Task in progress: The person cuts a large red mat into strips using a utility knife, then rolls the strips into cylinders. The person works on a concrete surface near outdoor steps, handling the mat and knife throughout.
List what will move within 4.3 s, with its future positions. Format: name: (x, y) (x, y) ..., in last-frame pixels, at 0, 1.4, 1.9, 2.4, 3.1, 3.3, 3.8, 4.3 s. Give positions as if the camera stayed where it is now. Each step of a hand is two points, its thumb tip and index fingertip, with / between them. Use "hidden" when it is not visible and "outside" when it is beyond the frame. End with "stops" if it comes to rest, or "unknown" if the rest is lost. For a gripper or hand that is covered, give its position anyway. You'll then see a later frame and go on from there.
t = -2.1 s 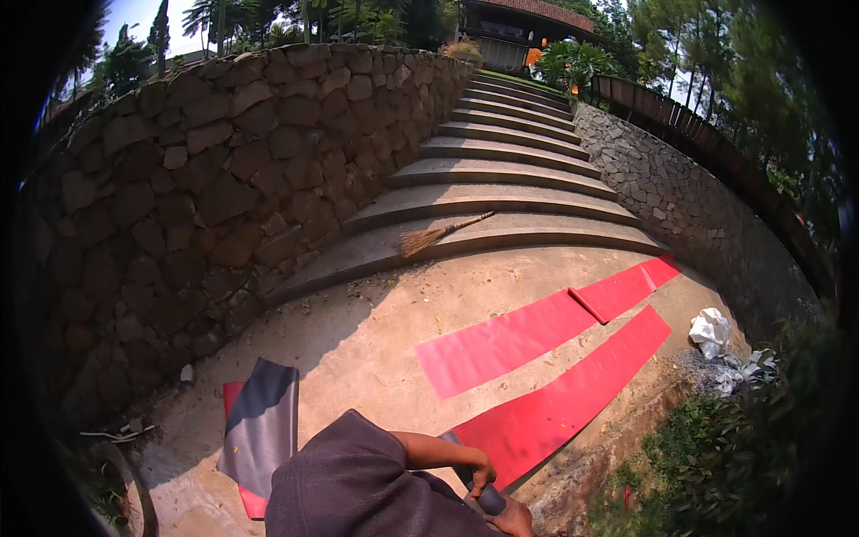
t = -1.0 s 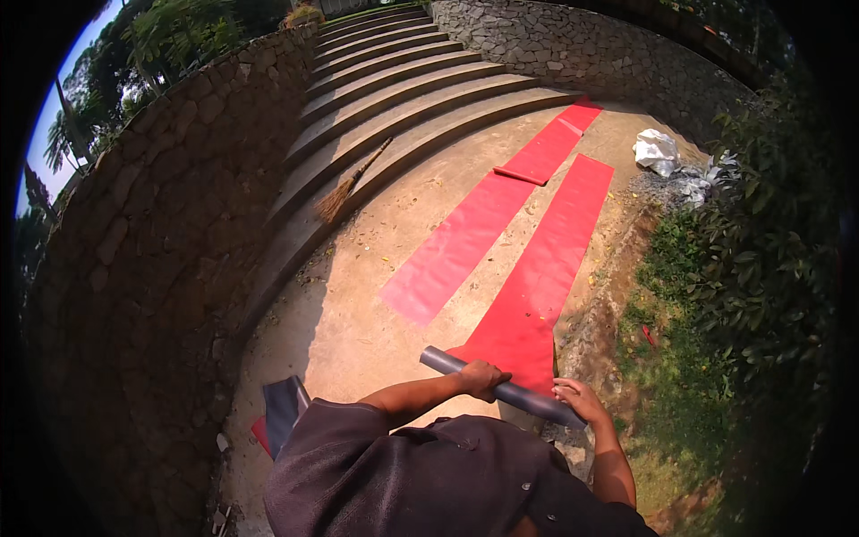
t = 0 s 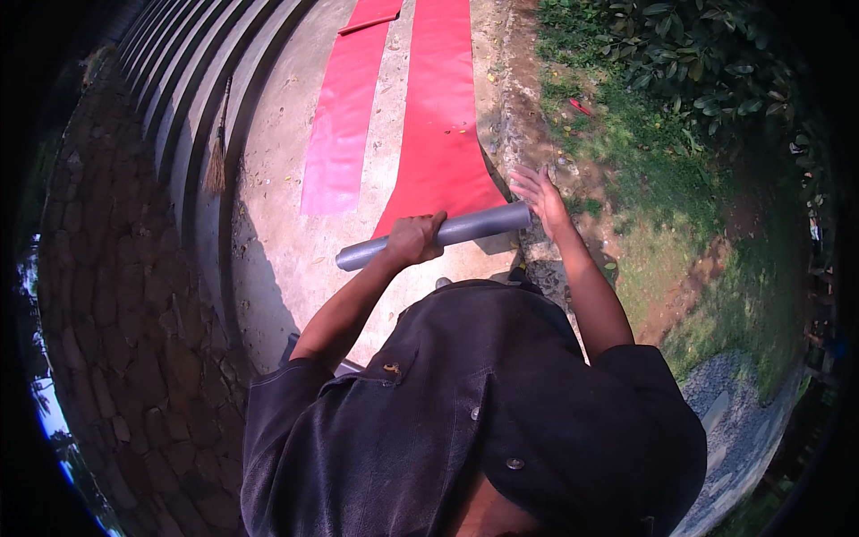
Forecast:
red mat strip with grey backing: (438, 150) (417, 133) (413, 133) (400, 142) (437, 128) (446, 122) (450, 121) (443, 176)
left hand: (434, 241)/(437, 222) (459, 271)/(460, 253) (446, 276)/(455, 253) (418, 269)/(422, 251) (428, 194)/(416, 205) (432, 171)/(417, 192) (430, 164)/(424, 170) (432, 201)/(427, 203)
right hand: (548, 166)/(522, 167) (497, 258)/(485, 229) (492, 265)/(481, 236) (456, 263)/(446, 234) (437, 195)/(448, 197) (442, 174)/(463, 190) (464, 167)/(470, 176) (448, 199)/(460, 201)

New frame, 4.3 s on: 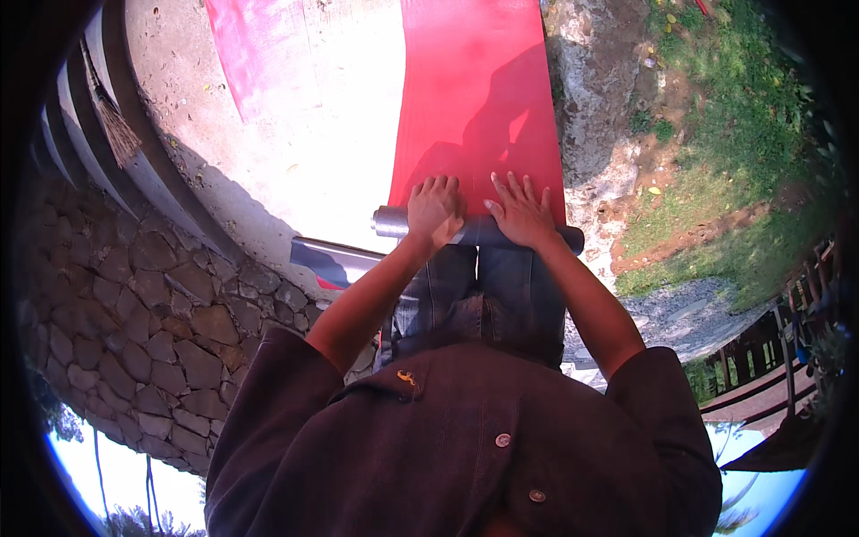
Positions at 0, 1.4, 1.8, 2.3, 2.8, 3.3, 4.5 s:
red mat strip with grey backing: (476, 128) (474, 90) (473, 76) (471, 64) (471, 54) (469, 48) (452, 82)
left hand: (465, 202)/(455, 194) (463, 115)/(458, 113) (471, 95)/(460, 92) (439, 66)/(416, 59) (410, 73)/(398, 73) (410, 99)/(395, 97) (394, 145)/(382, 140)
right hand: (491, 200)/(505, 177) (483, 108)/(489, 113) (483, 96)/(494, 96) (536, 85)/(548, 86) (540, 86)/(549, 89) (547, 105)/(554, 96) (524, 145)/(534, 136)

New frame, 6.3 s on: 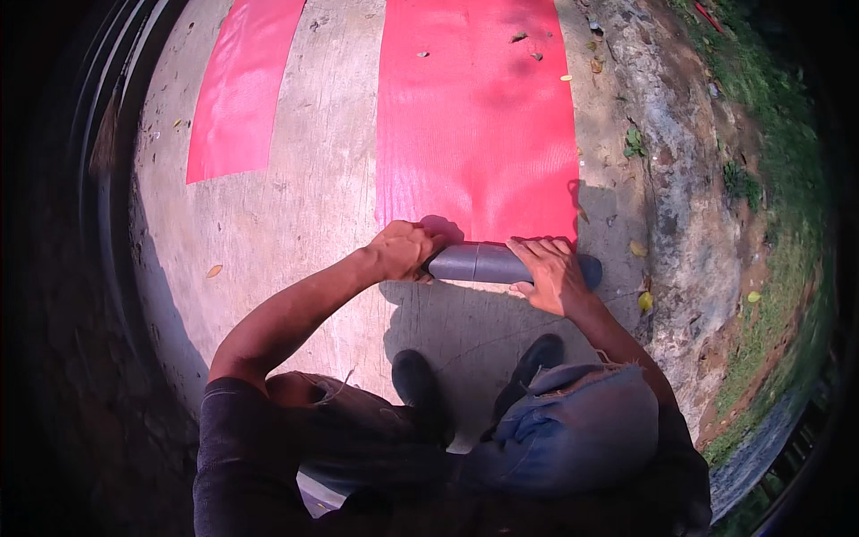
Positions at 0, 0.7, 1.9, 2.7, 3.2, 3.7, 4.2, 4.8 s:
red mat strip with grey backing: (476, 145) (468, 110) (469, 197) (461, 201) (471, 228) (464, 228) (468, 226) (463, 185)
left hand: (428, 279)/(444, 245) (408, 205)/(397, 156) (365, 199)/(359, 189) (315, 181)/(293, 168) (379, 290)/(375, 285) (375, 322)/(372, 301) (378, 329)/(376, 307) (353, 254)/(344, 239)
right hand: (518, 281)/(513, 239) (528, 164)/(540, 120) (398, 283)/(399, 259) (579, 319)/(599, 299) (598, 308)/(599, 298) (567, 318)/(577, 300) (568, 325)/(584, 305) (523, 309)/(529, 268)

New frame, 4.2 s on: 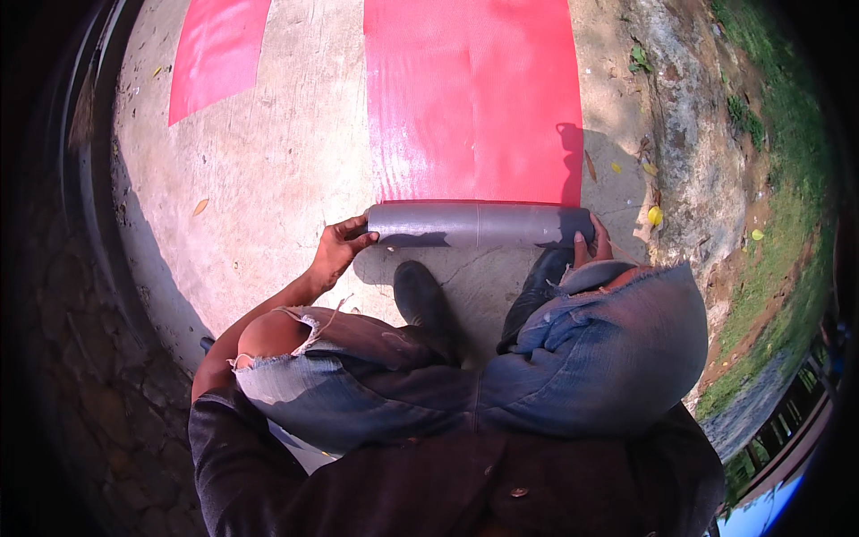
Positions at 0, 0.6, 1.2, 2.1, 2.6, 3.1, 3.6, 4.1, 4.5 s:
red mat strip with grey backing: (474, 126) (470, 81) (469, 12) (457, 33) (448, 8) (449, 94) (438, 98) (441, 92) (429, 47)
left hand: (379, 239)/(375, 218) (350, 158)/(339, 146) (423, 66)/(427, 26) (426, 132)/(418, 103) (413, 114)/(423, 69) (442, 229)/(458, 172) (441, 236)/(452, 178) (441, 230)/(455, 168) (379, 85)/(356, 68)
right hand: (581, 234)/(596, 215) (536, 210)/(542, 165) (527, 75)/(511, 28) (508, 127)/(511, 83) (521, 117)/(508, 68) (624, 197)/(634, 182) (563, 206)/(579, 175) (511, 219)/(525, 176) (491, 134)/(483, 71)

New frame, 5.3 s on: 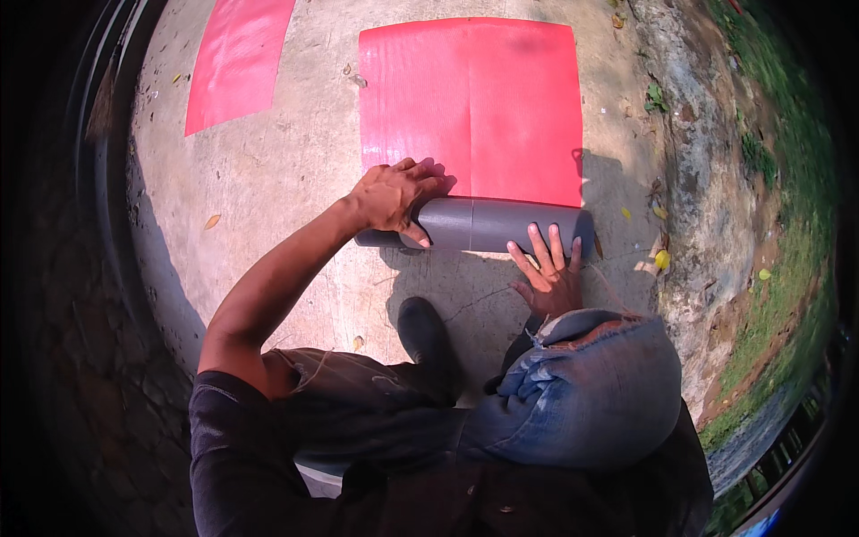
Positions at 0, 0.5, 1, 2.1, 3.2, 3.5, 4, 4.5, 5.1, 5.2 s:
red mat strip with grey backing: (471, 141) (474, 76) (480, 182) (499, 134) (730, 75) stops
red mat strip with grey backing: (239, 62) (239, 62) (239, 62) (239, 62) (239, 62) (239, 62) (210, 48) (119, 24) hidden hidden
left hand: (419, 226)/(431, 173) (422, 129)/(426, 73) (421, 220)/(432, 175) (518, 135)/(478, 91) (273, 304)/(273, 299) (213, 201)/(219, 207) (202, 118)/(198, 128) (127, 137)/(136, 145) unknown
right hand: (515, 280)/(510, 241) (534, 136)/(519, 78) (528, 255)/(525, 207) (528, 187)/(532, 169) (556, 397)/(552, 385) (550, 284)/(549, 277) (296, 83)/(317, 84) (207, 24)/(209, 33) unknown

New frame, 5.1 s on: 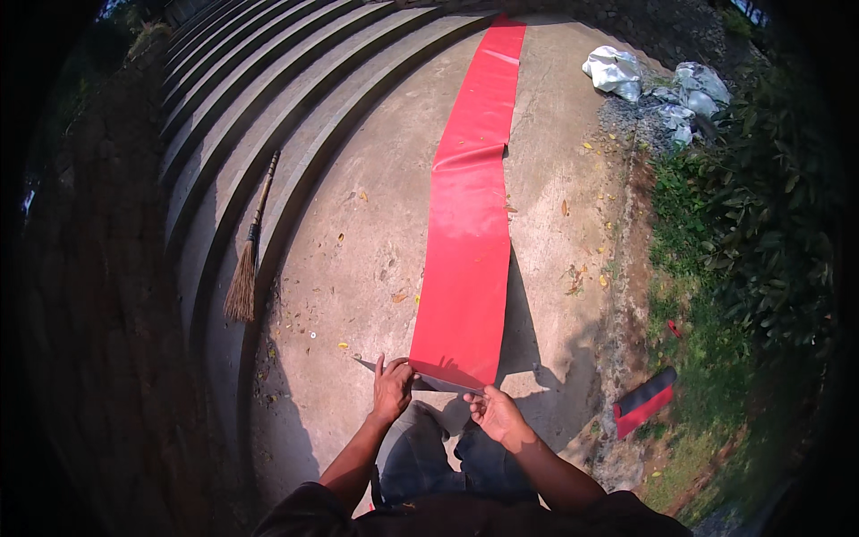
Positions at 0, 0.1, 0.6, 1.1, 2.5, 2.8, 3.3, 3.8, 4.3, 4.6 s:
red mat strip with grey backing: (468, 215) (481, 201) (443, 155) (463, 193) (433, 92) (428, 78) (466, 56) (449, 36) stops
left hand: (414, 379)/(413, 374) (428, 377)/(429, 372) (464, 367)/(465, 363) (472, 386)/(459, 380) (448, 271)/(451, 262) (440, 262)/(446, 259) (448, 213)/(447, 209) (439, 155)/(448, 147) (429, 124)/(432, 123) (442, 109)/(443, 107)
right hand: (488, 383)/(476, 389) (520, 378)/(505, 387) (480, 386)/(477, 355) (478, 380)/(475, 385) (468, 273)/(472, 270) (461, 252)/(461, 234) (473, 205)/(476, 204) (460, 150)/(459, 161) (454, 121)/(455, 121) (466, 107)/(466, 110)

